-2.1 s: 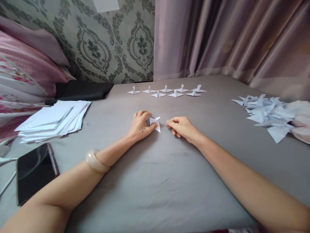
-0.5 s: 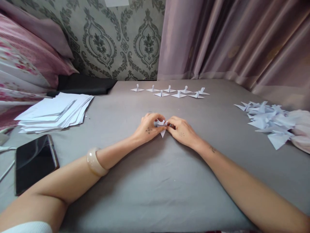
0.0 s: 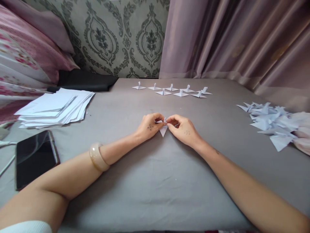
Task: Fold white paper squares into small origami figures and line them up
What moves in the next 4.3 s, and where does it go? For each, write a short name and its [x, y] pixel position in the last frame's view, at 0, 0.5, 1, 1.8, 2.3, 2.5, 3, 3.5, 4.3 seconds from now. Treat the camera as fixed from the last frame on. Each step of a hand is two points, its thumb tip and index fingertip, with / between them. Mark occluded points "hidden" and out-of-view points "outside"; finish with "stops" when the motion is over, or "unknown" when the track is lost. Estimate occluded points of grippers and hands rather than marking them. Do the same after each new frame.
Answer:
left hand: [165, 123]/[165, 123] [163, 124]/[165, 124] [163, 124]/[165, 124] [160, 126]/[164, 122] [160, 125]/[164, 123] [160, 125]/[164, 123] [159, 126]/[164, 125] [163, 124]/[166, 124] [164, 123]/[166, 125]
right hand: [168, 124]/[166, 122] [169, 127]/[166, 125] [169, 126]/[166, 125] [170, 128]/[166, 126] [173, 128]/[167, 128] [172, 129]/[166, 128] [162, 119]/[165, 124] [164, 122]/[166, 125] [166, 123]/[169, 123]

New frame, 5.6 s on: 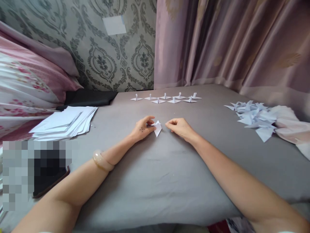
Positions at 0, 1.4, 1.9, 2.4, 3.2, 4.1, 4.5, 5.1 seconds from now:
white origami figure: [157, 128] [147, 122] [139, 101] stops
left hand: [155, 128]/[156, 119] [141, 118]/[142, 112] [127, 112]/[126, 108] [129, 111]/[129, 108] [128, 115]/[130, 112] unknown
right hand: [166, 125]/[166, 127] [150, 122]/[151, 125] [142, 104]/[143, 104] [142, 102]/[142, 102] [155, 134]/[153, 134] stops

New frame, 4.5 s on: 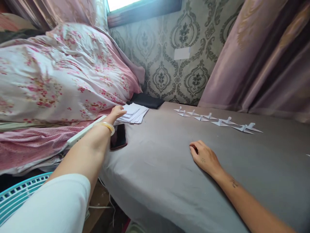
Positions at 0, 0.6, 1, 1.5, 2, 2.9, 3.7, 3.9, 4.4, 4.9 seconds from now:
white paper square: hidden hidden [130, 110] [131, 110] [130, 106] [201, 136] [205, 142] [206, 140] stops
left hand: [126, 113]/[124, 111] [135, 115]/[131, 112] [134, 114]/[130, 114] [130, 111]/[129, 110] [134, 104]/[131, 105] [195, 133]/[191, 135] [199, 141]/[193, 144] [198, 139]/[196, 142] [197, 138]/[191, 142] [194, 131]/[191, 135]
right hand: [192, 148]/[190, 148] [192, 147]/[190, 147] [192, 147]/[190, 148] [193, 147]/[190, 148] [194, 148]/[190, 148] [209, 139]/[205, 137] [207, 142]/[207, 141] [212, 140]/[210, 141] [218, 138]/[215, 140] [217, 137]/[215, 140]

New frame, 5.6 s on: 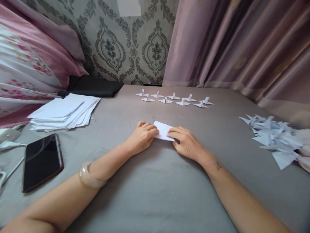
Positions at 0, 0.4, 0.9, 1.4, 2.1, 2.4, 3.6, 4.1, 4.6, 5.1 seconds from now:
white paper square: [163, 131] [164, 133] [163, 133] [161, 133] [161, 133] [161, 133] [161, 133] [161, 134] [158, 134] [158, 135]
left hand: [152, 135]/[159, 135] [157, 138]/[157, 141] [156, 132]/[151, 143] [153, 132]/[150, 139] [152, 132]/[149, 139] [151, 132]/[149, 139] [152, 132]/[148, 138] [152, 133]/[154, 134] [148, 145]/[155, 145] [141, 148]/[152, 144]
right hand: [176, 139]/[167, 138] [174, 139]/[170, 142] [173, 133]/[175, 140] [171, 132]/[175, 138] [171, 130]/[176, 138] [170, 130]/[176, 137] [170, 131]/[176, 137] [170, 133]/[164, 134] [165, 137]/[164, 137] [154, 138]/[165, 133]

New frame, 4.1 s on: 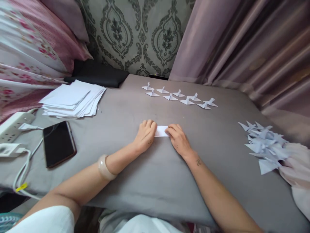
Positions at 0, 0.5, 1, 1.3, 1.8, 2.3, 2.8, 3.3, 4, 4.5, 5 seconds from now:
white paper square: [162, 131] [159, 132] [159, 132] [159, 132] [162, 132] [166, 131] [167, 131] [168, 134] [164, 130] [163, 124] [164, 135]
left hand: [154, 130]/[155, 131] [149, 140]/[155, 141] [143, 142]/[153, 140] [144, 141]/[153, 140] [145, 141]/[153, 140] [162, 136]/[160, 135] [157, 135]/[162, 133] [164, 132]/[164, 130] [161, 129]/[160, 127] [156, 127]/[159, 122] [157, 136]/[163, 137]
right hand: [170, 132]/[164, 132] [165, 135]/[164, 135] [155, 135]/[165, 131] [162, 136]/[166, 132] [178, 137]/[176, 137] [173, 133]/[170, 133] [171, 136]/[168, 131] [169, 134]/[168, 132] [173, 135]/[168, 127] [177, 134]/[176, 122] [172, 141]/[163, 139]

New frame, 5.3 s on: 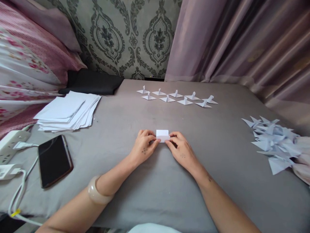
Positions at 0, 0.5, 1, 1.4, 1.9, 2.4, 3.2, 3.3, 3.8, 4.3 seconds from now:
left hand: [159, 140]/[158, 143] [159, 135]/[156, 140] [158, 134]/[155, 140] [157, 134]/[155, 140] [158, 135]/[155, 140] [158, 134]/[158, 135] [155, 139]/[159, 136] [155, 140]/[159, 136] [154, 140]/[159, 137] [161, 135]/[162, 130]
right hand: [167, 141]/[165, 142] [166, 136]/[168, 141] [167, 136]/[168, 141] [166, 135]/[169, 141] [166, 136]/[169, 141] [166, 136]/[164, 135] [161, 140]/[162, 137] [160, 140]/[162, 137] [168, 141]/[164, 137] [167, 140]/[168, 132]

